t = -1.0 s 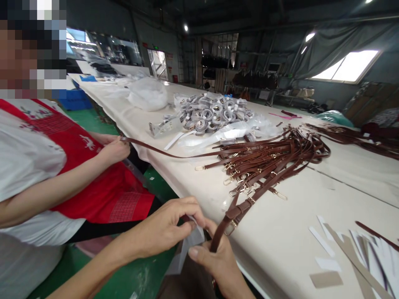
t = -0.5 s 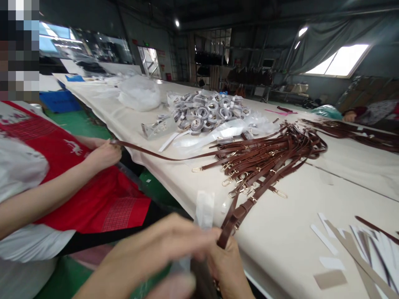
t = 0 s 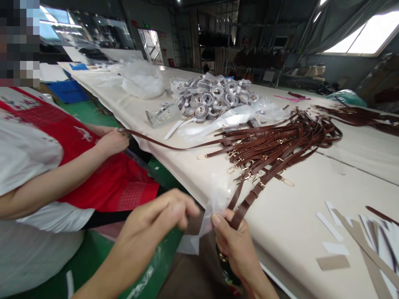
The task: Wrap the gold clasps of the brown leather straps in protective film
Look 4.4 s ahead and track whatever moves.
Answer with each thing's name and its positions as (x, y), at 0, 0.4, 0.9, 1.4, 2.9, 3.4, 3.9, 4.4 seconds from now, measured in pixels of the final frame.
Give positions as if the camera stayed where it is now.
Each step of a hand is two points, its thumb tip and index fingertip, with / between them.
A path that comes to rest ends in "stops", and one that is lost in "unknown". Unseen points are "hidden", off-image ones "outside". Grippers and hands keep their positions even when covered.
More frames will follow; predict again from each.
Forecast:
brown leather strap with gold clasps: (251, 199) (243, 194) (238, 203) (245, 195) (270, 209) (306, 203) (278, 196) (273, 187)
translucent protective film sleeve: (210, 212) (202, 226) (157, 213) (152, 195) (199, 224) (208, 233) (209, 234) (210, 230)
right hand: (215, 217)/(213, 229) (208, 214)/(209, 219) (184, 244)/(188, 252) (211, 209)/(203, 212) (264, 214)/(238, 233) (350, 171)/(276, 194) (296, 168)/(252, 189) (254, 178)/(233, 198)

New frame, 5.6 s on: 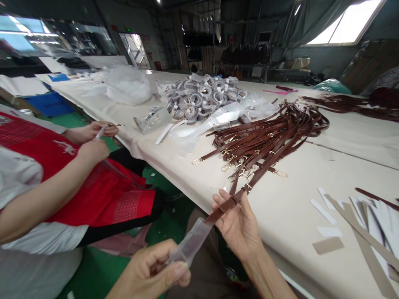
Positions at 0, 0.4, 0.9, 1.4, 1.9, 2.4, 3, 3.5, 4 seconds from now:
brown leather strap with gold clasps: (240, 195) (254, 175) (237, 175) (240, 179) (227, 179) (225, 180) (221, 190) (216, 188) (209, 193)
translucent protective film sleeve: (189, 245) (191, 248) (194, 242) (193, 246) (196, 246) (197, 246) (191, 253) (182, 254) (181, 254)
left hand: (186, 267)/(183, 283) (192, 259)/(184, 274) (200, 252)/(191, 261) (194, 253)/(190, 268) (200, 252)/(196, 262) (201, 253)/(194, 264) (199, 251)/(197, 253) (191, 247)/(190, 249) (193, 250)/(191, 243)
right hand: (239, 193)/(223, 195) (228, 189)/(220, 193) (201, 211)/(192, 210) (225, 184)/(208, 188) (209, 192)/(192, 198) (205, 192)/(189, 199) (201, 215)/(189, 204) (199, 196)/(186, 201) (190, 202)/(178, 209)

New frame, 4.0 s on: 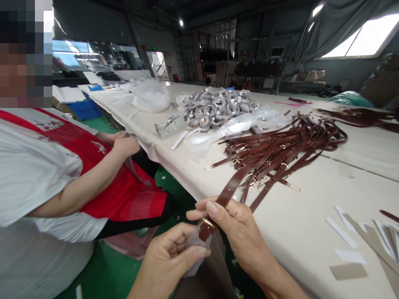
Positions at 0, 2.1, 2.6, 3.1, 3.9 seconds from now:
brown leather strap with gold clasps: (226, 195) (249, 182) (228, 176) (178, 149) (142, 190)
translucent protective film sleeve: (196, 251) hidden hidden (171, 186) (140, 213)
right hand: (210, 202)/(197, 207) (247, 170)/(223, 175) (242, 143)/(227, 155) (171, 85)/(152, 124) (151, 201)/(144, 220)

